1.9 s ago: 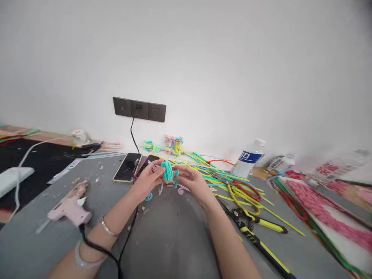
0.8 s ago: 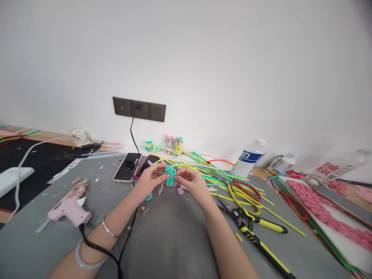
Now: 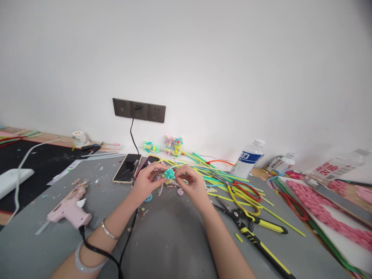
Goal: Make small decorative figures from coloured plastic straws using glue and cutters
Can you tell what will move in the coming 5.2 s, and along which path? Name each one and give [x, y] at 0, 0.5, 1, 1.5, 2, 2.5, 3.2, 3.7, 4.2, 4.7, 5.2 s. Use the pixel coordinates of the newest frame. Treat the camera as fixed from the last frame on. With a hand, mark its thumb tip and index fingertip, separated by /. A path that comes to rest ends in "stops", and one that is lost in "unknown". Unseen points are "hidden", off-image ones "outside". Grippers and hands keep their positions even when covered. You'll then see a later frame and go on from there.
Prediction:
teal straw bundle figure: [169, 174] [169, 174] [168, 173] [166, 167] [167, 168] [168, 170] [169, 176] [170, 177] [169, 180] [167, 181] [165, 181]
short teal straw piece: hidden hidden [176, 175] [183, 166] [187, 168] [184, 170] [175, 177] [174, 179] [173, 181] stops
left hand: [169, 179]/[168, 171] [167, 178]/[165, 163] [167, 177]/[169, 170] [167, 172]/[162, 164] [167, 171]/[162, 164] [167, 170]/[165, 163] [170, 173]/[170, 167] [171, 175]/[170, 169] [172, 178]/[169, 171] [169, 174]/[170, 173] [167, 169]/[166, 177]
right hand: [175, 177]/[176, 179] [175, 177]/[176, 179] [176, 176]/[177, 177] [181, 168]/[182, 168] [186, 166]/[186, 165] [185, 166]/[185, 169] [173, 174]/[177, 176] [173, 175]/[175, 175] [172, 176]/[174, 178] [171, 177]/[173, 178] [170, 179]/[171, 177]

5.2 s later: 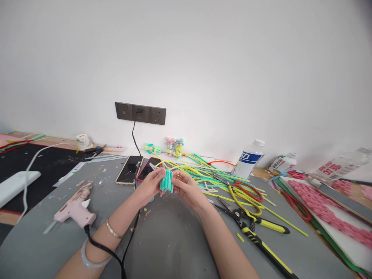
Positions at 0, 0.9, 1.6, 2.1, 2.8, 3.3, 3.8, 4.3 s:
teal straw bundle figure: [167, 181] [165, 177] [168, 182] [175, 191] [168, 177] [162, 169] [162, 172] [161, 176]
short teal straw piece: [171, 183] [173, 178] [182, 168] [184, 168] [190, 164] [180, 166] [184, 169] [178, 181]
left hand: [168, 170]/[167, 178] [164, 166]/[170, 174] [176, 190]/[178, 175] [177, 196]/[180, 179] [169, 172]/[170, 171] [157, 163]/[160, 165] [159, 164]/[165, 166] [162, 165]/[171, 170]
right hand: [171, 179]/[172, 178] [178, 173]/[176, 172] [188, 166]/[186, 165] [190, 166]/[188, 164] [194, 163]/[194, 164] [182, 171]/[182, 168] [183, 169]/[181, 168] [180, 171]/[178, 172]

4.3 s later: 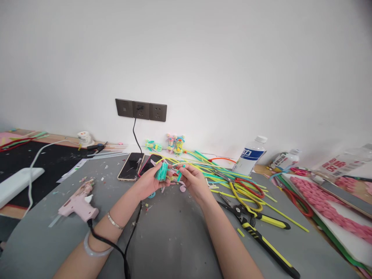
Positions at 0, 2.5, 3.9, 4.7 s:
teal straw bundle figure: [162, 172] hidden [160, 164] [161, 163]
short teal straw piece: [179, 177] hidden [173, 189] [173, 189]
pink hot glue gun: [78, 203] [161, 150] [184, 168] [184, 168]
left hand: [163, 162]/[172, 167] [168, 167]/[167, 164] [166, 167]/[163, 164] [167, 167]/[163, 165]
right hand: [180, 168]/[179, 168] [164, 159]/[156, 169] [185, 171]/[186, 183] [186, 172]/[182, 182]

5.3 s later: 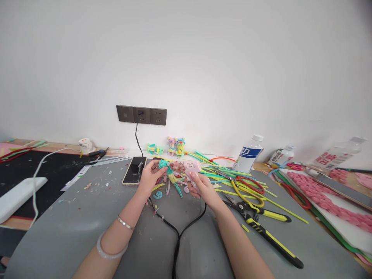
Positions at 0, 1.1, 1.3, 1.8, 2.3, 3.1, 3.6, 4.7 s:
pink hot glue gun: [188, 169] [192, 167] [192, 168] [193, 167] [194, 166] [197, 165] [77, 194] [90, 203]
right hand: [191, 173]/[188, 183] [193, 171]/[189, 182] [193, 171]/[189, 182] [193, 170]/[189, 182] [194, 170]/[190, 181] [199, 170]/[190, 168] [91, 209]/[102, 171] [177, 188]/[178, 188]

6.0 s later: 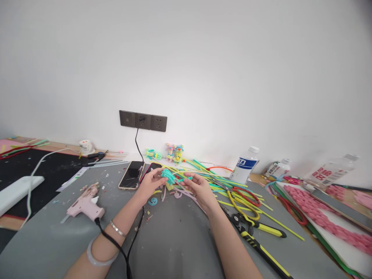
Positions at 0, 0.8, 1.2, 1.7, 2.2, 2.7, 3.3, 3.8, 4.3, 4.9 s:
short teal straw piece: [188, 178] [180, 175] [177, 178] [176, 179] [176, 180] hidden hidden hidden hidden hidden
right hand: [184, 179]/[184, 175] [183, 178]/[184, 178] [178, 179]/[179, 183] [178, 179]/[178, 183] [177, 180]/[179, 184] [177, 182]/[178, 185] [177, 182]/[178, 185] [176, 182]/[177, 186] [177, 182]/[177, 186] [177, 181]/[182, 182]

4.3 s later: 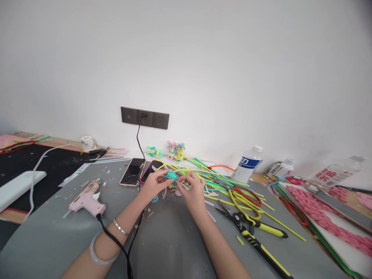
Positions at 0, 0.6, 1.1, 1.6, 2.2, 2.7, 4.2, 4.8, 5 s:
left hand: [175, 180]/[174, 171] [172, 176]/[172, 170] [172, 175]/[174, 171] [175, 182]/[173, 167] [173, 181]/[174, 172] [173, 182]/[174, 171] [173, 176]/[165, 178] stops
right hand: [178, 180]/[178, 184] [179, 179]/[184, 180] [175, 181]/[177, 177] [177, 179]/[179, 177] [174, 183]/[177, 178] [173, 183]/[177, 177] [179, 176]/[176, 175] [178, 178]/[180, 175] [179, 178]/[179, 176]

